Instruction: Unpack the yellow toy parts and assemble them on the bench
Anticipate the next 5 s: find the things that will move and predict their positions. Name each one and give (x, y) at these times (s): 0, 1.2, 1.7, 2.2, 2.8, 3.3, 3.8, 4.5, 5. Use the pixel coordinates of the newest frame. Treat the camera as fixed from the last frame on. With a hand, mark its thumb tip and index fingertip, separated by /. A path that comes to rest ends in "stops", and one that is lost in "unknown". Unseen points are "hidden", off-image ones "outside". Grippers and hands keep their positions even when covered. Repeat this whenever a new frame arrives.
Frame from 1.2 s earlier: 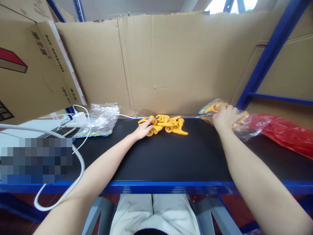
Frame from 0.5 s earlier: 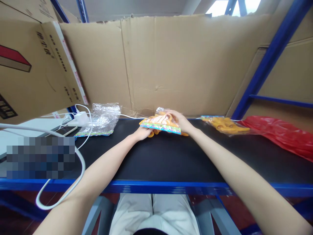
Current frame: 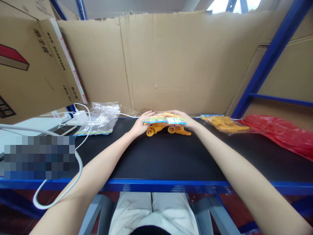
clear plastic bag with colorful header: (164, 119) (162, 114) (161, 113) (159, 113) (160, 111) (167, 103) (171, 99) (152, 117) (157, 117)
left hand: (151, 122)/(155, 113) (150, 108)/(154, 111) (154, 116)/(155, 115) (150, 112)/(152, 112) (148, 111)/(149, 113) (147, 105)/(149, 97) (144, 106)/(150, 99) (140, 106)/(137, 107) (148, 109)/(144, 111)
right hand: (170, 120)/(166, 114) (175, 105)/(172, 104) (172, 104)/(169, 108) (170, 107)/(165, 107) (169, 108)/(166, 101) (184, 96)/(175, 92) (222, 82)/(181, 86) (168, 111)/(165, 120) (171, 106)/(171, 110)

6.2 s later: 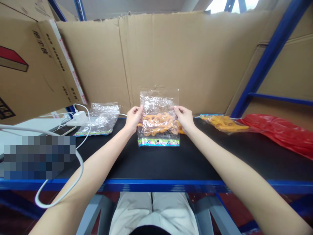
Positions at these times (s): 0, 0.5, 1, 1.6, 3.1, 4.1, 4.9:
clear plastic bag with colorful header: (159, 119) (158, 121) (157, 128) (158, 131) (165, 100) (168, 99) (124, 100)
left hand: (143, 106)/(142, 111) (140, 106)/(141, 111) (138, 106)/(137, 111) (135, 103)/(136, 109) (155, 117)/(158, 121) (149, 115)/(147, 110) (121, 116)/(126, 106)
right hand: (173, 106)/(171, 108) (172, 107)/(170, 110) (169, 109)/(166, 111) (167, 112)/(165, 112) (182, 106)/(180, 106) (188, 105)/(186, 104) (179, 106)/(178, 105)

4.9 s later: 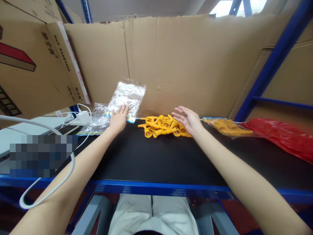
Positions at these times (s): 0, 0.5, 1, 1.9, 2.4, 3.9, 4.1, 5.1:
clear plastic bag with colorful header: (127, 101) (106, 118) (101, 120) stops
clear plastic bag with colorful header: (228, 127) (228, 127) (228, 127) (229, 127) hidden (212, 123) (203, 115) (164, 122)
left hand: (123, 117)/(129, 107) (109, 128)/(108, 124) (115, 130)/(117, 120) (150, 122)/(148, 125) (149, 125)/(147, 128) (149, 126)/(149, 129) (149, 127)/(149, 130) (153, 123)/(150, 110)
right hand: (182, 108)/(181, 108) (168, 121)/(167, 118) (164, 133)/(160, 124) (207, 123)/(215, 118) unknown

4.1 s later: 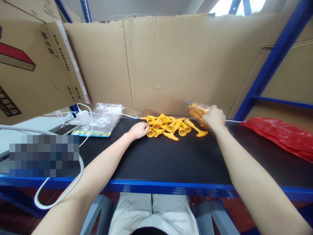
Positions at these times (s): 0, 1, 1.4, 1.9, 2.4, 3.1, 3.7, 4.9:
clear plastic bag with colorful header: (203, 114) (164, 121) (167, 120) (166, 118) (167, 115) (167, 112) (167, 111) (164, 87)
left hand: (150, 126)/(149, 130) (153, 123)/(151, 109) (150, 121)/(153, 120) (152, 118)/(150, 121) (154, 117)/(151, 120) (154, 111)/(155, 112) (155, 113)/(157, 112) (147, 84)/(148, 84)
right hand: (204, 116)/(208, 111) (177, 125)/(173, 119) (176, 122)/(174, 115) (171, 120)/(169, 112) (175, 112)/(171, 113) (179, 105)/(179, 107) (179, 105)/(177, 105) (174, 72)/(173, 71)

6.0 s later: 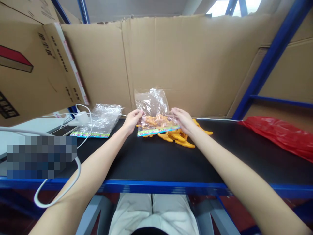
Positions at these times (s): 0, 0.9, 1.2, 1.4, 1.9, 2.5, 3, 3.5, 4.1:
clear plastic bag with colorful header: (155, 114) (157, 121) (157, 121) (156, 125) (159, 123) (160, 105) (160, 104) (167, 106) (164, 109)
left hand: (145, 110)/(145, 114) (139, 108)/(139, 113) (137, 110)/(137, 113) (136, 108)/(137, 113) (137, 109)/(139, 111) (153, 121)/(153, 122) (151, 123)/(150, 124) (145, 120)/(141, 106) (146, 124)/(162, 116)
right hand: (171, 109)/(172, 109) (171, 111)/(171, 115) (169, 109)/(170, 113) (166, 111)/(167, 114) (173, 110)/(174, 114) (177, 111)/(175, 111) (180, 111)/(178, 111) (186, 109)/(185, 109) (185, 109)/(184, 109)

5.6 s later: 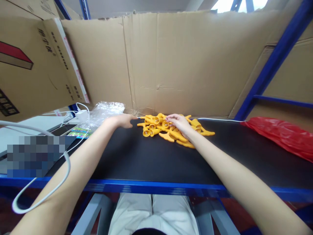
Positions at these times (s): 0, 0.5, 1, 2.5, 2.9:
yellow T-shaped toy part: hidden (145, 124) (154, 116) (156, 113) (156, 113)
left hand: (131, 126)/(138, 119) (140, 131)/(143, 130) (146, 118)/(149, 118) (147, 116)/(148, 105) (146, 117)/(147, 106)
right hand: (168, 119)/(167, 118) (167, 120)/(166, 119) (165, 114)/(164, 116) (168, 115)/(168, 112) (167, 119)/(167, 111)

